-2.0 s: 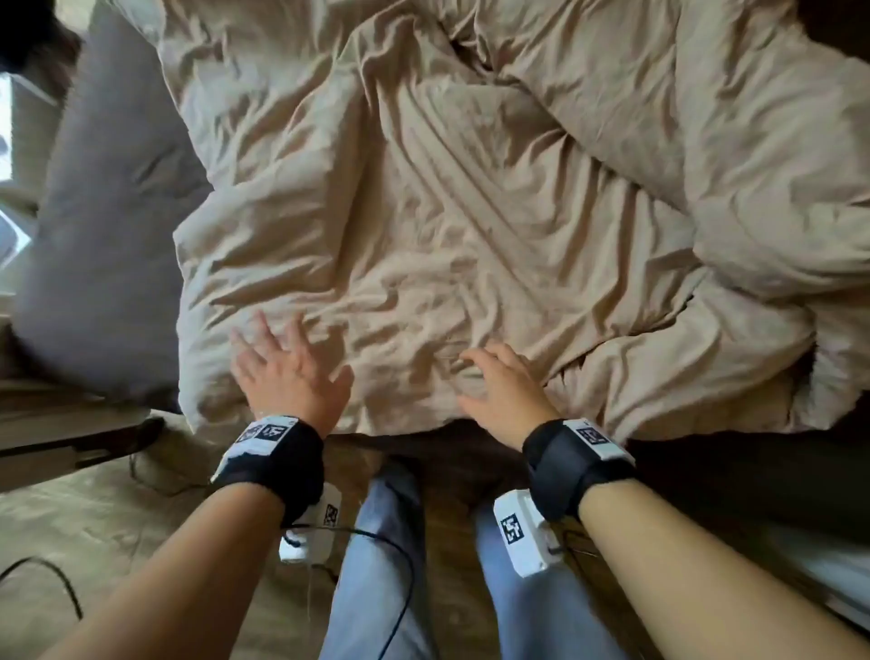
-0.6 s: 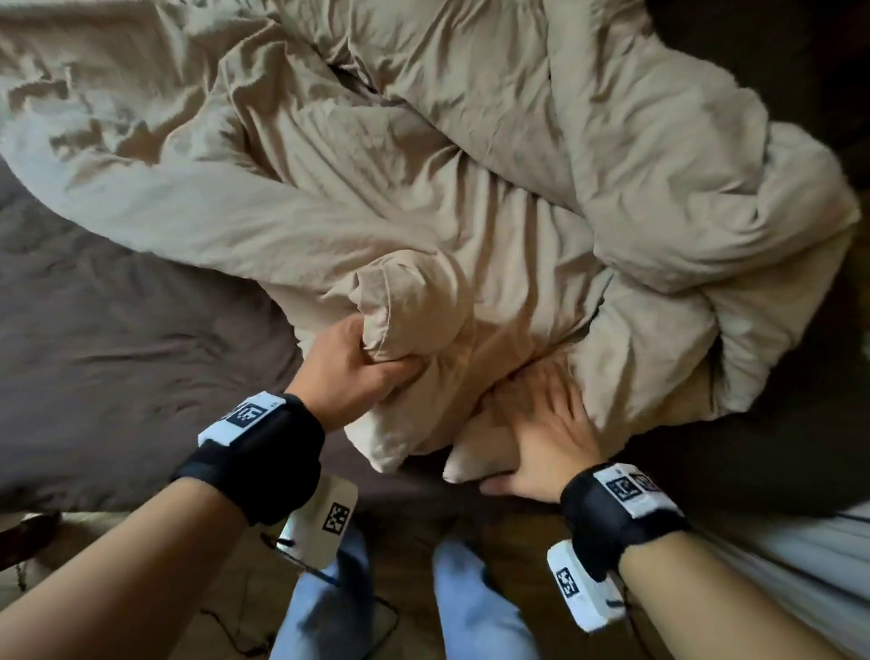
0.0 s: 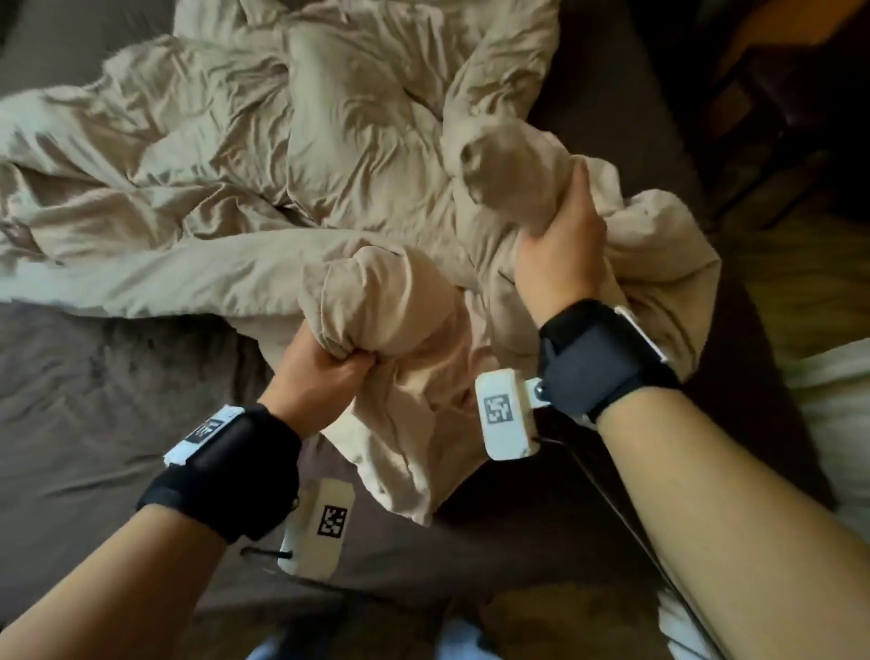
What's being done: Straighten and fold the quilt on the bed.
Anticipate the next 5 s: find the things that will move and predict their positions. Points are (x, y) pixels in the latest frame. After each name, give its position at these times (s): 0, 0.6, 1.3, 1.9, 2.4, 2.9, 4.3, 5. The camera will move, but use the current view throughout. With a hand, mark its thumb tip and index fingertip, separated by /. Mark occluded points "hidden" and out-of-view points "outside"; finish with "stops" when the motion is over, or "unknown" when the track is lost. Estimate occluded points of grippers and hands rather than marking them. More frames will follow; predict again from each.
beige quilt: (381, 218) (202, 249) (204, 258) (251, 267) (220, 254) (182, 242) (165, 306) (167, 310)
left hand: (369, 350)/(379, 306) outside/(5, 436) (164, 478)/(175, 452) (116, 426)/(106, 398) (243, 481)/(272, 402) (43, 246)/(132, 302) outside/(42, 364) outside
right hand: (540, 208)/(561, 155) (23, 341)/outside (352, 360)/(391, 293) (504, 382)/(554, 349) (339, 236)/(352, 177) (132, 292)/(117, 247) (107, 433)/(95, 416) (132, 430)/(139, 372)

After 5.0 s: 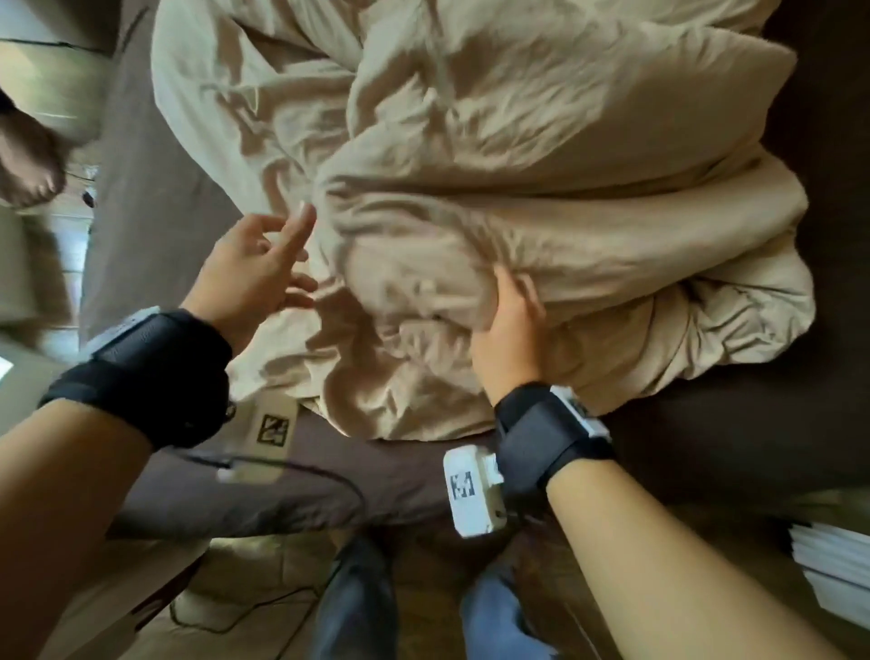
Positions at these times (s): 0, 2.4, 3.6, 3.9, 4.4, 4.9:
beige quilt: (469, 197) (600, 233) (570, 316) (575, 320) (552, 312) (544, 213)
left hand: (319, 206)/(310, 241) (546, 383)/(478, 373) (514, 522)/(471, 461) (443, 483)/(335, 454) (385, 556)/(313, 530) (483, 207)/(397, 139)
right hand: (489, 317)/(489, 257) (869, 370)/(835, 372) (750, 441)/(784, 462) (646, 436)/(730, 400) (489, 469)/(490, 409) (576, 192)/(609, 160)

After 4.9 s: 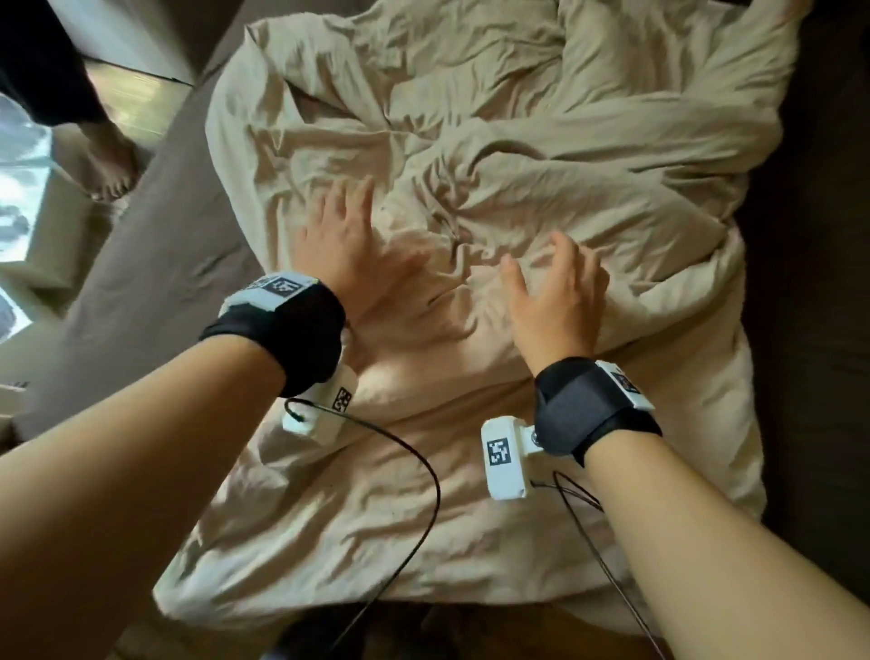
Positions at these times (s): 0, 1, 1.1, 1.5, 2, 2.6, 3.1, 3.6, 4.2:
beige quilt: (483, 272) (426, 153) (425, 159) (447, 171) (396, 135) (396, 121) (357, 79) (396, 137) (427, 267)
left hand: (423, 255)/(363, 186) (238, 132)/(255, 193) (269, 169)/(250, 194) (266, 94)/(261, 95) (295, 103)/(298, 142) (278, 126)/(229, 102) (287, 179)/(289, 180) (289, 184)/(284, 189) (348, 407)/(328, 366)
right hand: (510, 258)/(552, 236) (348, 138)/(365, 145) (355, 165)/(406, 180) (407, 192)/(416, 191) (316, 117)/(323, 117) (394, 85)/(430, 38) outside (309, 84)/(312, 52) (415, 385)/(430, 339)

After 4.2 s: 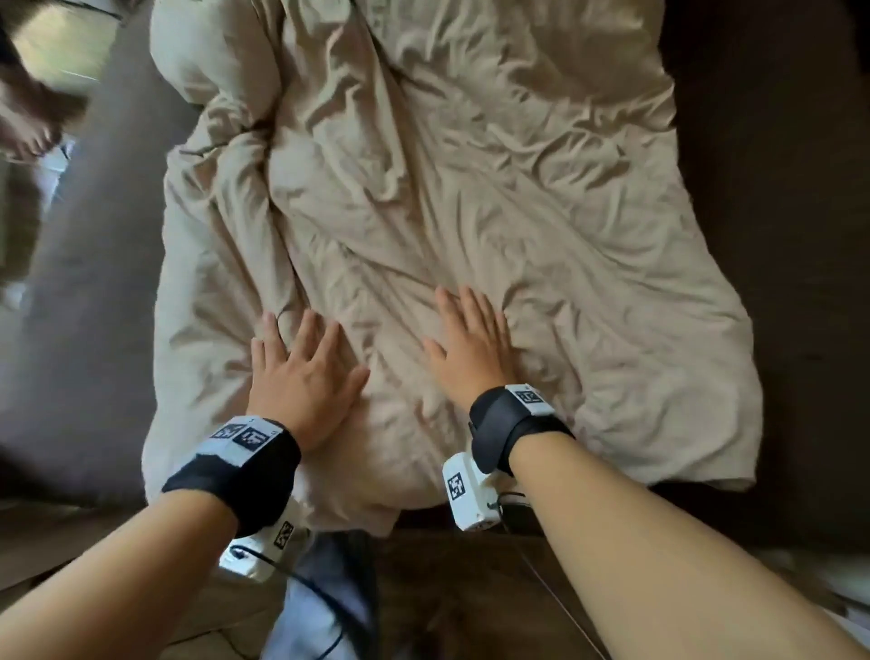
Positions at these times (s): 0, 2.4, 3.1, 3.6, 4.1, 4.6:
beige quilt: (442, 218) (446, 414) (412, 425) (472, 256) (410, 205) (408, 192)
left hand: (371, 373)/(341, 331) (400, 632)/(377, 601) outside/(305, 637) (306, 323)/(294, 322) (343, 324)/(320, 249) (345, 239)/(316, 228)
right hand: (436, 344)/(447, 295) (578, 543)/(559, 557) (557, 620)/outside (676, 347)/(663, 344) (486, 289)/(519, 272) (633, 296)/(648, 265)

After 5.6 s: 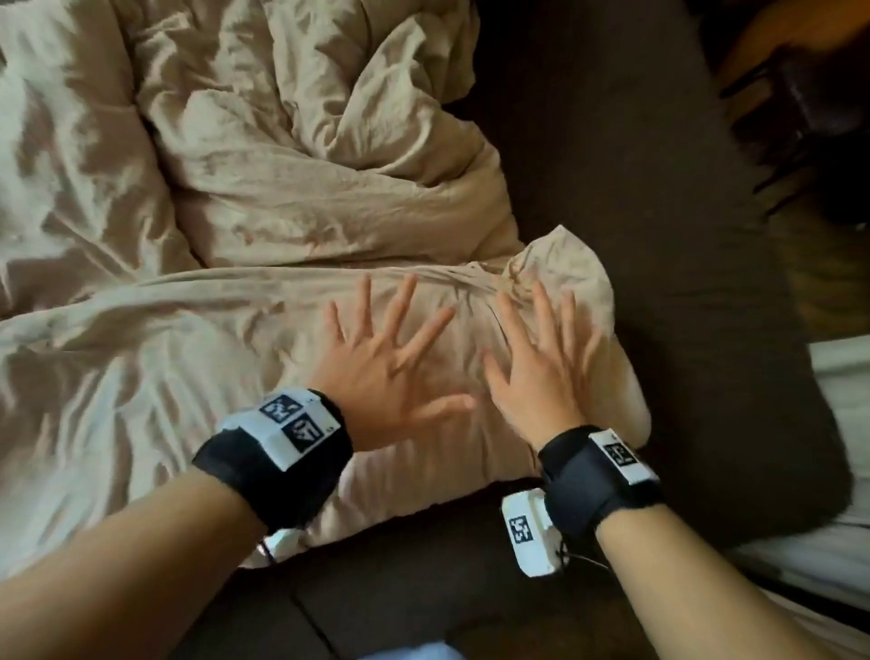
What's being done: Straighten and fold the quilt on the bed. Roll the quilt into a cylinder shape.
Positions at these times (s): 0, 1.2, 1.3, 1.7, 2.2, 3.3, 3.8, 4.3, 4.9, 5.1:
beige quilt: (272, 265) (173, 318) (173, 318) (173, 318) (405, 494) (398, 470) (351, 339) (359, 250) (290, 161) (307, 139)
left hand: (467, 401)/(446, 303) (27, 475)/outside (50, 467)/(12, 367) (206, 613)/(197, 471) outside/(375, 632) (308, 547)/(252, 541) (269, 441)/(232, 438) (252, 206)/(219, 220) (34, 93)/(67, 178) (178, 86)/(137, 69)
right hand: (483, 353)/(502, 294) (57, 478)/(109, 379) (75, 471)/(120, 381) (452, 539)/(444, 424) (641, 584)/(619, 551) (523, 510)/(539, 481) (480, 381)/(486, 371) (287, 143)/(320, 129) (249, 116)/(263, 111) (320, 101)/(356, 52)

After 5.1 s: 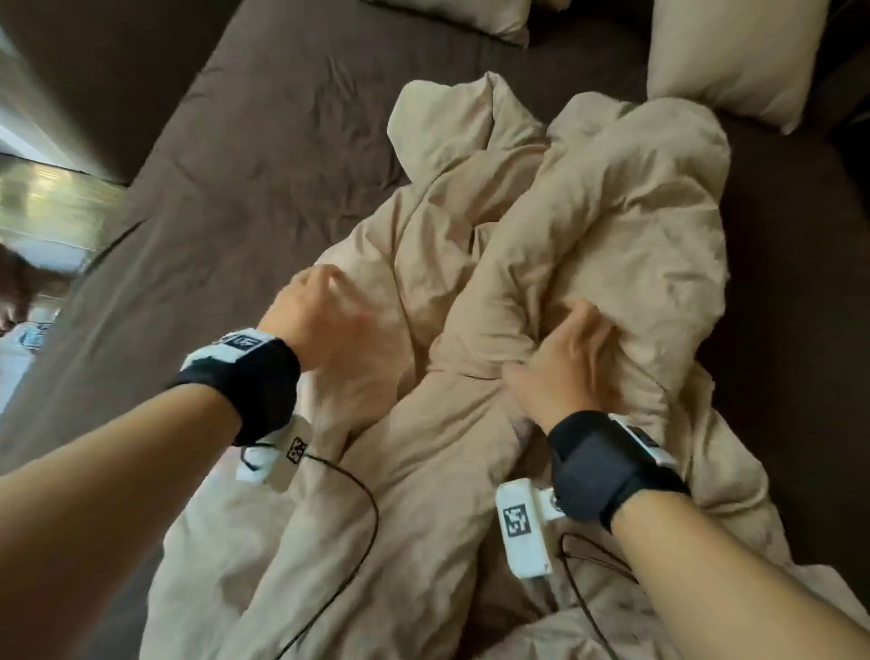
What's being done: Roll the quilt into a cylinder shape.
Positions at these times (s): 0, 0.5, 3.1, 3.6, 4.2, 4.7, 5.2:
beige quilt: (489, 381) (478, 339) hidden (407, 338) (357, 361) (358, 362) (384, 328)
left hand: (372, 315)/(331, 280) (310, 284)/(292, 293) unknown
right hand: (521, 359)/(568, 309) (531, 304)/(595, 276) unknown

